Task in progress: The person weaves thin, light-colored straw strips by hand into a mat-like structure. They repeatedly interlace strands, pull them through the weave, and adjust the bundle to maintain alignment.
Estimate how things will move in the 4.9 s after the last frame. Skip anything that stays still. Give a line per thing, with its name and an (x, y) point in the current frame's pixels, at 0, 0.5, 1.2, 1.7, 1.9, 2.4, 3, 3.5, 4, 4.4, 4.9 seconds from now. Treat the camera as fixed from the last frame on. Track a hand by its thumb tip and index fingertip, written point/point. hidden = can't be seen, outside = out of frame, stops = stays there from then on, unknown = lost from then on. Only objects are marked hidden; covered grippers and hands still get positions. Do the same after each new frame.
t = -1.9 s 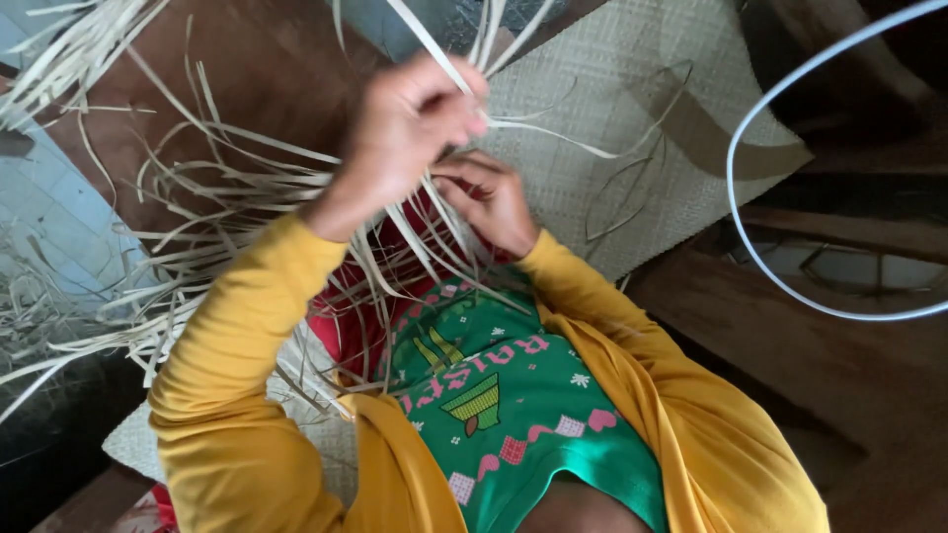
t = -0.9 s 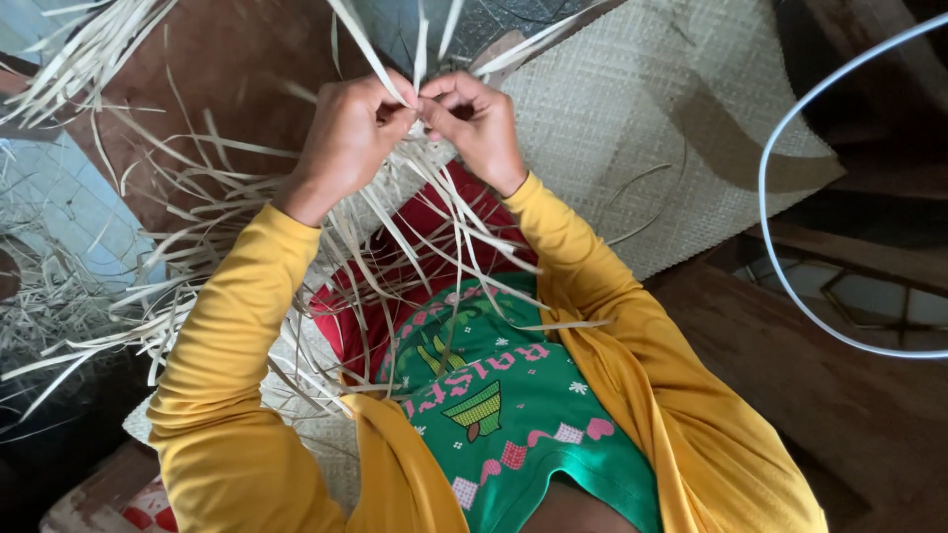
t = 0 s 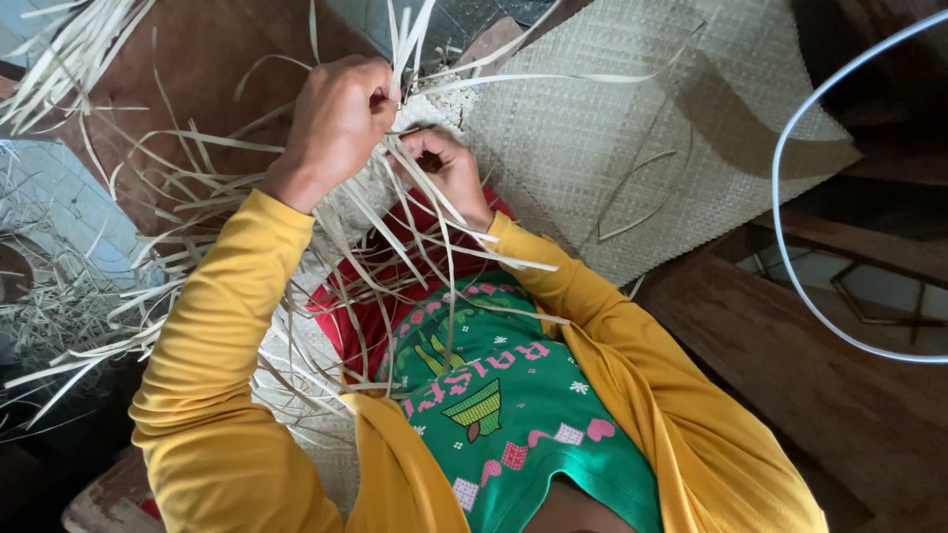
left hand: (384, 99)/(392, 106) (388, 98)/(383, 109) (392, 108)/(388, 106) (388, 116)/(387, 115) (392, 99)/(391, 99) (391, 85)/(358, 99) (362, 96)/(319, 112) (404, 131)/(352, 121) (399, 124)/(367, 136) (403, 119)/(395, 119) (397, 126)/(381, 132)
right hand: (392, 161)/(399, 159) (389, 162)/(395, 158) (384, 162)/(388, 152) (383, 158)/(393, 153) (385, 159)/(396, 154) (406, 141)/(401, 145) (405, 152)/(404, 146) (403, 148)/(405, 143) (408, 148)/(406, 136) (403, 120)/(402, 101) (402, 112)/(401, 115)

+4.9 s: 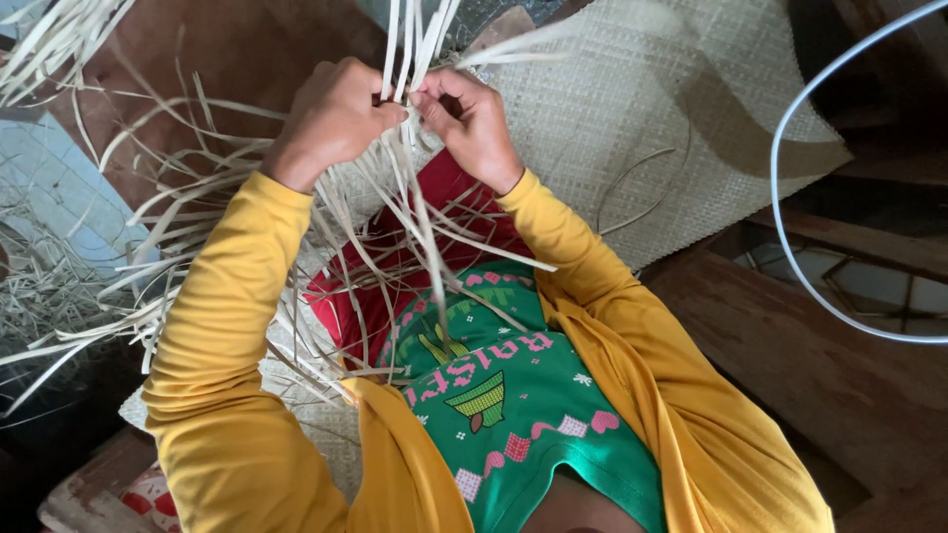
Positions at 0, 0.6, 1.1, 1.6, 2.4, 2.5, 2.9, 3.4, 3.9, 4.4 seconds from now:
left hand: (406, 113)/(390, 118) (405, 105)/(366, 124) (410, 109)/(369, 128) (413, 109)/(375, 129) (413, 120)/(389, 139) (419, 116)/(394, 137) (417, 114)/(402, 124) (419, 117)/(412, 126) (407, 116)/(397, 129) (410, 106)/(409, 108)
right hand: (414, 98)/(412, 100) (411, 142)/(402, 133) (413, 164)/(405, 157) (416, 175)/(410, 167) (470, 49)/(450, 55) (439, 114)/(437, 105) (427, 125)/(430, 105) (419, 123)/(421, 98) (419, 100)/(418, 91) (422, 129)/(428, 119)

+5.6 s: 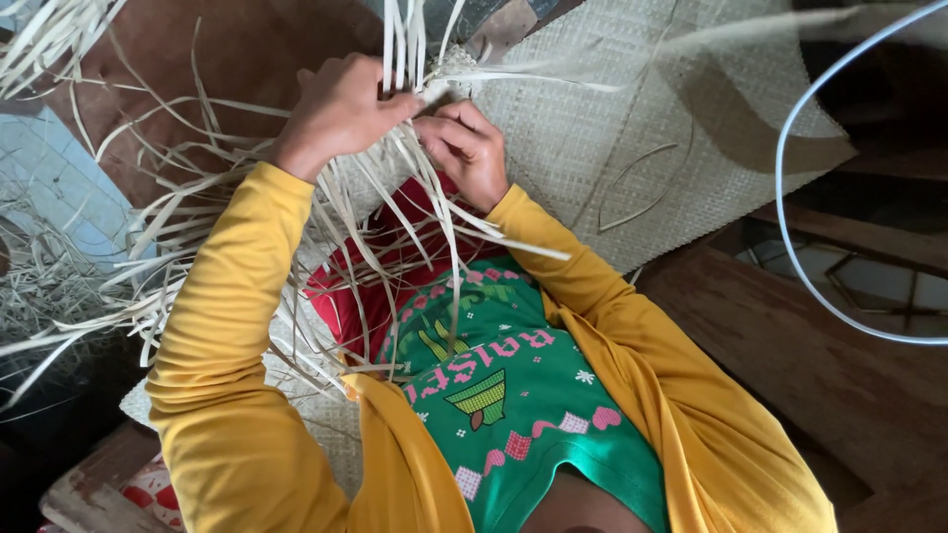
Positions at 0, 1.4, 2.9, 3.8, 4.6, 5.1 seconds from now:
left hand: (416, 97)/(383, 113) (398, 86)/(390, 90) (324, 11)/(339, 11) unknown
right hand: (421, 131)/(415, 122) (411, 100)/(415, 95) (406, 123)/(412, 107) (405, 97)/(414, 94) (399, 110)/(399, 91) (401, 107)/(397, 81)

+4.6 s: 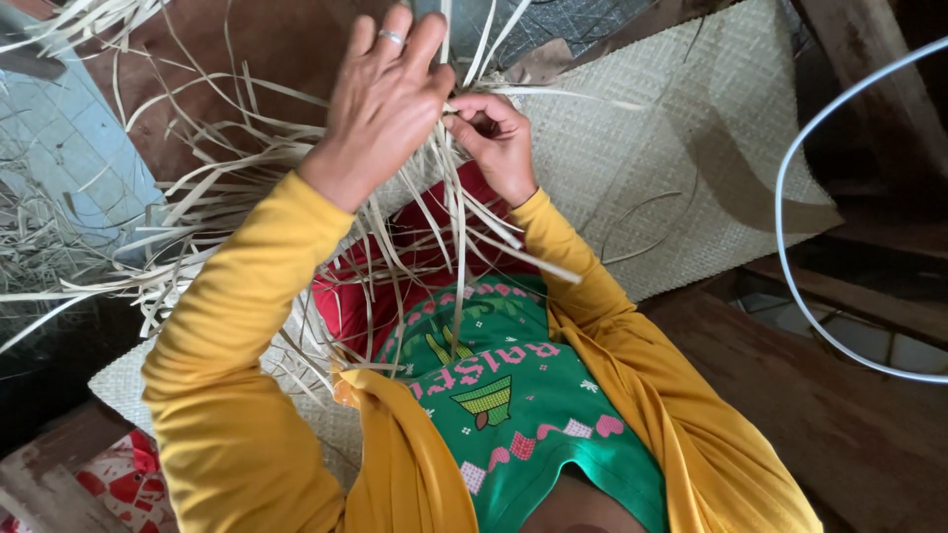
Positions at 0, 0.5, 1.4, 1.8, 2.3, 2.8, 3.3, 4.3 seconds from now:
left hand: (428, 98)/(430, 77) (416, 117)/(409, 98) (402, 74)/(400, 88) (422, 108)/(403, 124) (384, 106)/(383, 128) (391, 122)/(389, 128) (385, 111)/(380, 128) (402, 111)/(395, 126)
right hand: (445, 121)/(449, 104) (447, 119)/(450, 95) (442, 129)/(442, 106) (442, 145)/(427, 120) (454, 120)/(444, 116) (424, 97)/(424, 96) (411, 90)/(413, 84) (459, 96)/(445, 91)

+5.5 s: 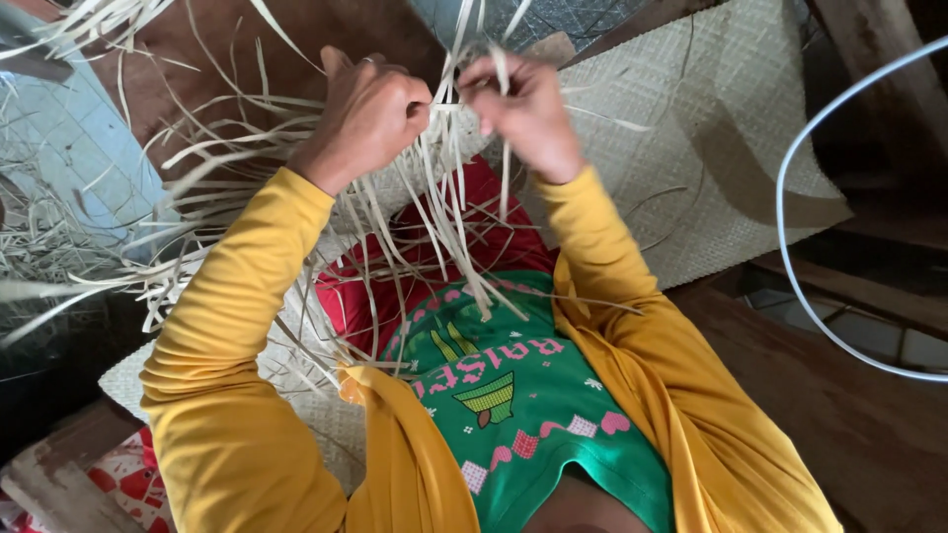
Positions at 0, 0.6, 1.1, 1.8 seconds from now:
left hand: (409, 109)/(403, 136) (416, 114)/(409, 140) (433, 100)/(412, 122) (435, 98)/(409, 125)
right hand: (471, 90)/(463, 90) (446, 89)/(446, 86) (439, 135)/(434, 126) (463, 121)/(453, 113)

